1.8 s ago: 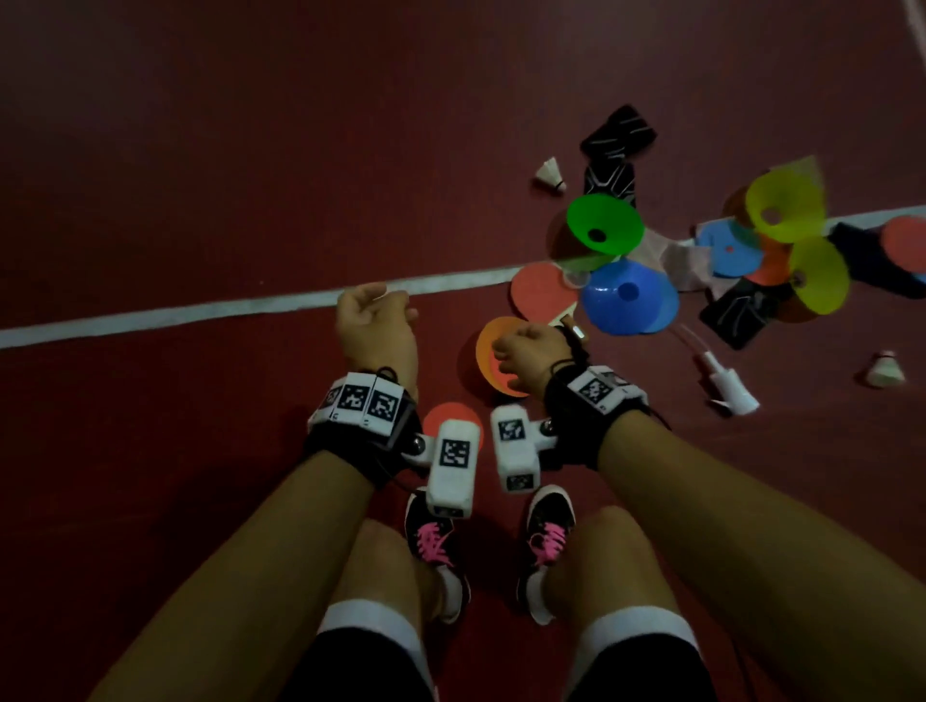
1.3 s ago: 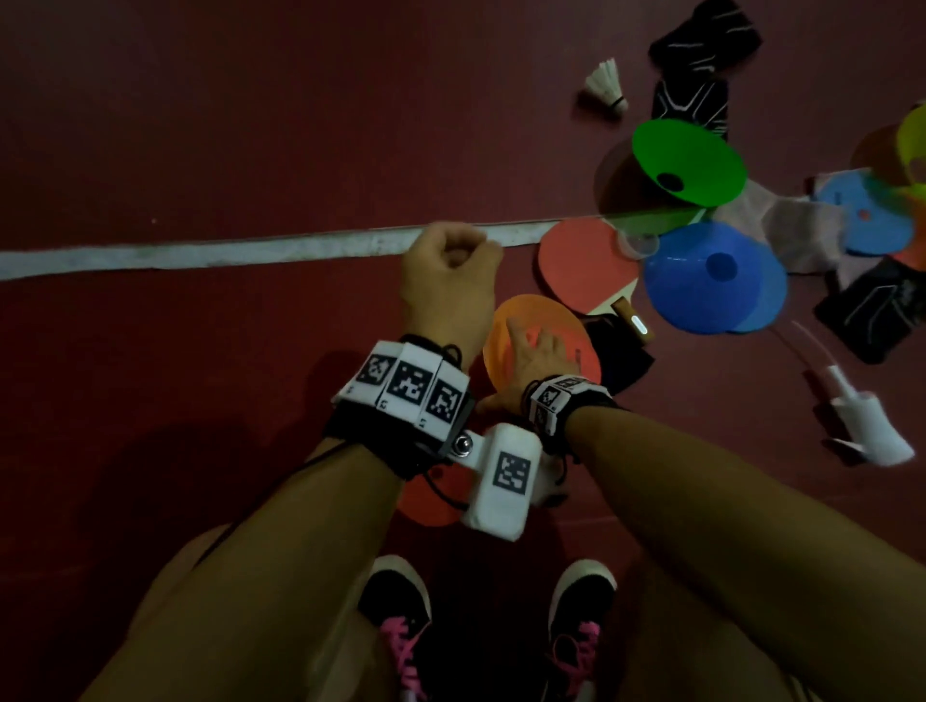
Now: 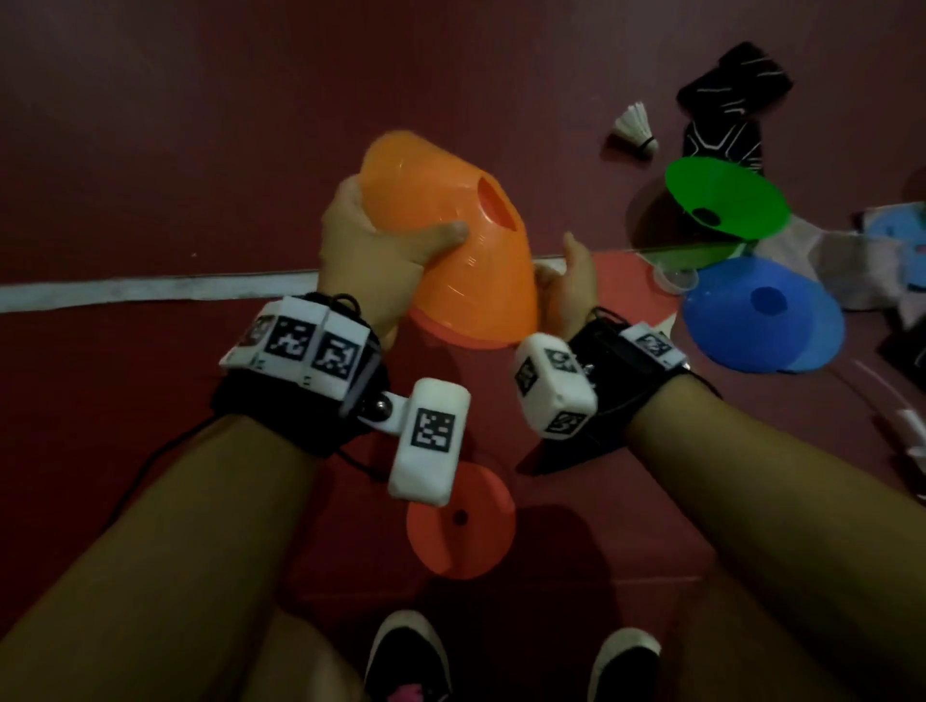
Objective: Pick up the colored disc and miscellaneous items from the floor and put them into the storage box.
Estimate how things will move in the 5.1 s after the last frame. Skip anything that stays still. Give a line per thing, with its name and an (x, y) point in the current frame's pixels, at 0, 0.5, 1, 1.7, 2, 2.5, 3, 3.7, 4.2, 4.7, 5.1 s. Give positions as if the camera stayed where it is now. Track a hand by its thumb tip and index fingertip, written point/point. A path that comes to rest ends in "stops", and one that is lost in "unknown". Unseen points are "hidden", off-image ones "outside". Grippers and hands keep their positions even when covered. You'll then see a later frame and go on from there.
orange saucer cone: (451, 239) (452, 271) (523, 272) (560, 219) outside hidden hidden hidden hidden hidden hidden
red flat disc: (462, 520) (462, 520) (507, 500) (585, 392) hidden hidden hidden hidden hidden hidden hidden
plain black sleeve: (557, 454) (557, 454) (622, 414) (601, 462) hidden hidden hidden hidden hidden hidden hidden
left hand: (464, 222)/(404, 181) (466, 279)/(431, 225) (532, 282)/(505, 235) (563, 250)/(529, 191) outside unknown
right hand: (559, 230)/(510, 272) (448, 486)/(450, 442) (516, 455)/(523, 421) (573, 352)/(587, 310) (894, 224)/(886, 199) unknown

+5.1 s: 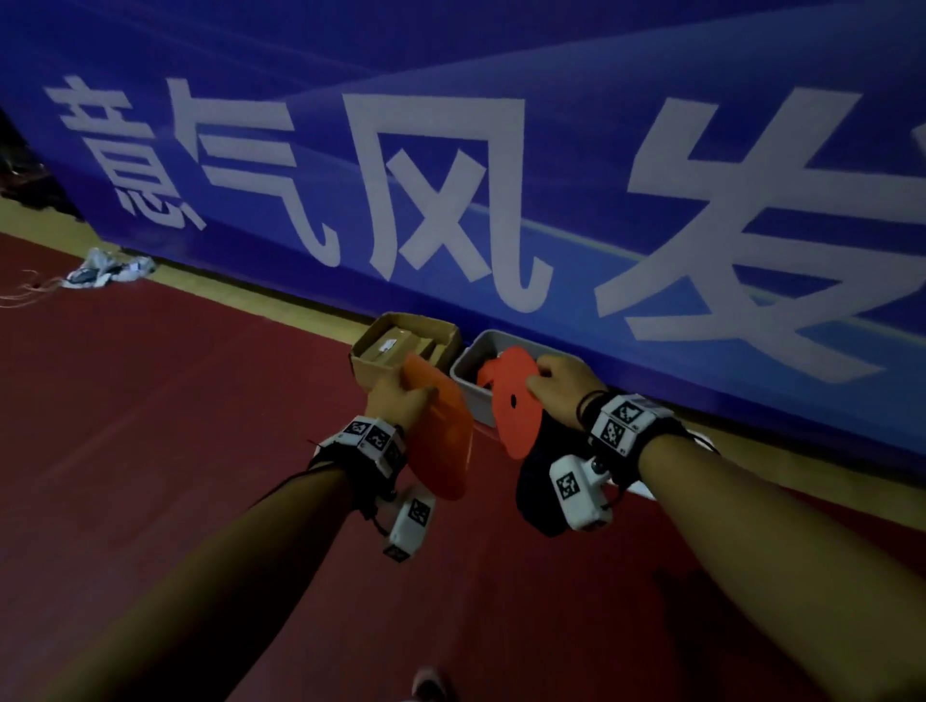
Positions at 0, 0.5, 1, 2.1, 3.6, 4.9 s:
orange saucer cone: (438, 428) (450, 274) (499, 235) hidden hidden hidden
red flat disc: (515, 401) (515, 273) (532, 239) hidden hidden hidden
plain black sleeve: (540, 481) (529, 308) (540, 263) hidden hidden hidden
left hand: (429, 389)/(417, 378) (450, 233)/(452, 257) (499, 228)/(495, 229) (282, 279)/(285, 277) unknown
right hand: (531, 379)/(540, 391) (525, 252)/(534, 258) (537, 231)/(544, 232) (290, 267)/(293, 269) unknown

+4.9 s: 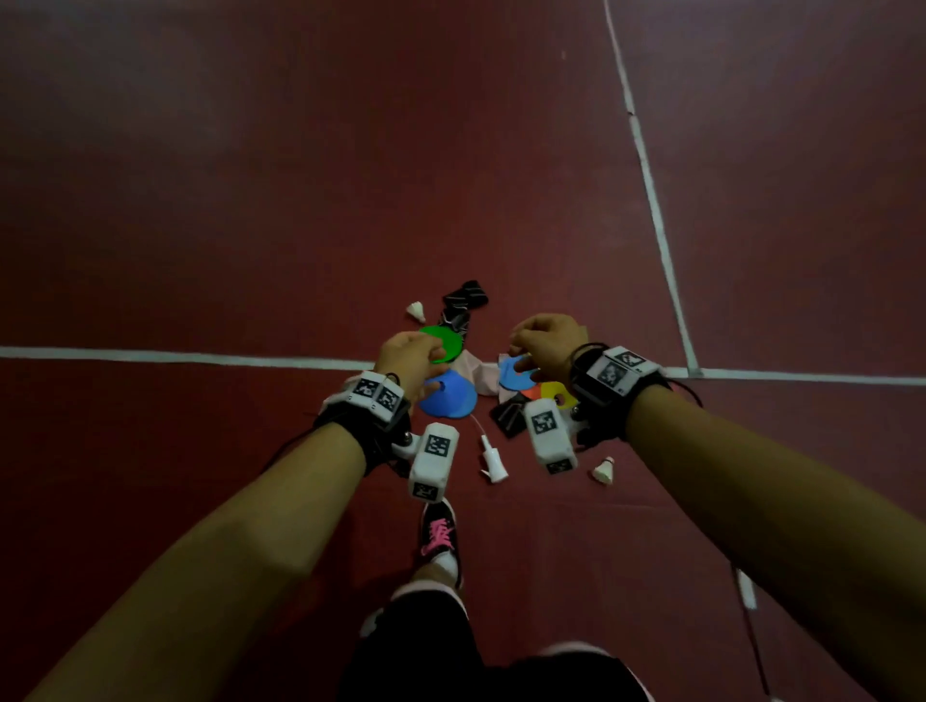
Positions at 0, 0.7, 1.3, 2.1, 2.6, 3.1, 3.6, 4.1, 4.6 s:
white spray nozzle with tube: (493, 460) (493, 460) (485, 446) (498, 362) (495, 358) (483, 355) (513, 359) (551, 381) (566, 398)
black brace with white stripes: (511, 414) (511, 414) (511, 414) (511, 414) (504, 413) (506, 412) (538, 383) (627, 426) (640, 459)
yellow saucer cone: (557, 394) (557, 394) (557, 394) (557, 394) (557, 394) (557, 394) (539, 418) (613, 458) (619, 485)
left hand: (435, 342)/(437, 337) (459, 359)/(460, 356) (493, 364)/(487, 360) (504, 375)/(506, 358) (499, 364)/(497, 351) (489, 361)/(485, 350) (517, 365)/(514, 355) (555, 389)/(554, 378) (567, 406)/(567, 395)
right hand: (517, 342)/(510, 346) (492, 398)/(488, 400) (478, 445)/(488, 441) (495, 363)/(501, 360) (505, 408)/(508, 406) (508, 406)/(515, 402) (541, 371)/(543, 367) (630, 414)/(631, 416) (643, 442)/(636, 446)

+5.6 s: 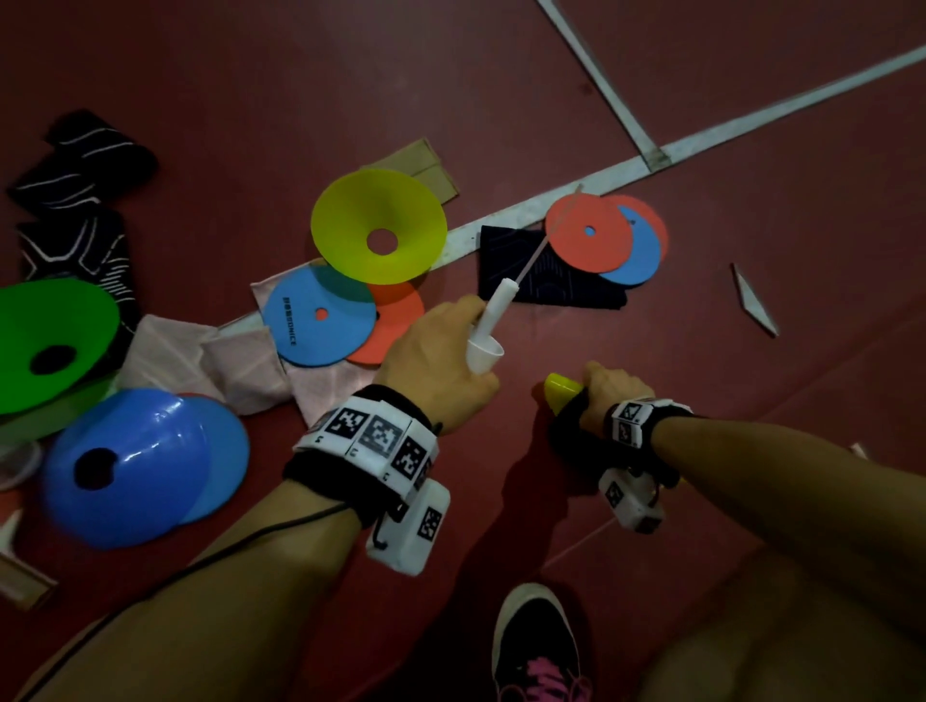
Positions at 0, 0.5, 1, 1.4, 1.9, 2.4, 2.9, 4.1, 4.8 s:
white spray nozzle with tube: (485, 350) (308, 322) hidden hidden hidden hidden hidden hidden hidden
black brace with white stripes: (582, 434) (468, 362) (436, 303) hidden hidden hidden hidden hidden hidden
yellow saucer cone: (563, 391) (454, 284) outside hidden hidden hidden hidden hidden hidden
left hand: (498, 371)/(481, 339) (346, 335)/(316, 302) unknown
right hand: (567, 402)/(594, 391) (452, 344)/(452, 299) unknown

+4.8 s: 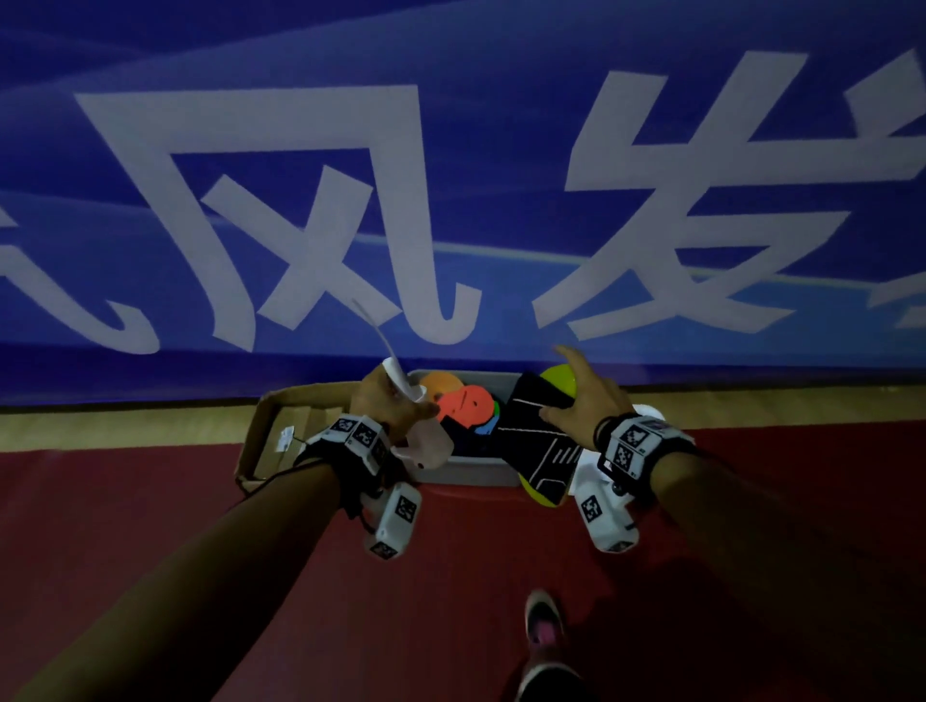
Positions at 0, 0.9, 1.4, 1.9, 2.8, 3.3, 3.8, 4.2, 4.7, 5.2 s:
white spray nozzle with tube: (418, 412) (443, 304) (438, 448) (438, 448) hidden hidden hidden hidden hidden hidden
black brace with white stripes: (538, 434) (495, 399) (474, 426) (474, 426) hidden hidden hidden hidden hidden hidden
yellow saucer cone: (558, 381) (486, 376) (474, 403) (474, 403) hidden hidden hidden hidden hidden hidden
left hand: (437, 400)/(411, 386) (448, 305)/(434, 293) (426, 295)/(414, 298) (228, 335)/(220, 342) unknown
right hand: (542, 409)/(558, 348) (493, 306)/(495, 277) (455, 293)/(454, 289) (239, 326)/(256, 328) unknown

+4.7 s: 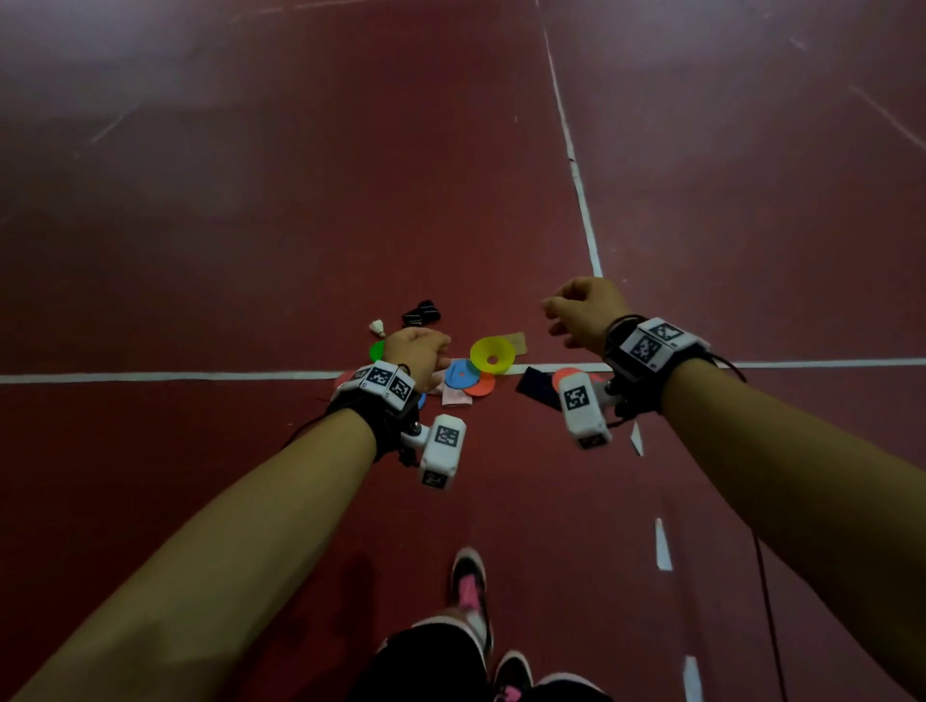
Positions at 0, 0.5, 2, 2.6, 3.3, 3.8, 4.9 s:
red flat disc: (566, 378) (566, 378) (570, 379) (547, 339) (542, 325) (533, 273) (409, 659)
dark sleeve with faint pattern: (538, 386) (538, 386) (538, 386) (538, 386) (541, 386) (553, 296) (458, 493)
left hand: (444, 339)/(445, 339) (539, 212)/(539, 210) (576, 320)/(573, 317) (549, 346)/(548, 322) (547, 334)/(542, 314) (546, 277)/(531, 258) (365, 622)/outside
right hand: (542, 303)/(547, 310) (585, 206)/(582, 207) (564, 385)/(584, 373) (540, 328)/(536, 327) (549, 387)/(545, 386) (540, 291)/(550, 292) (437, 526)/(431, 480)

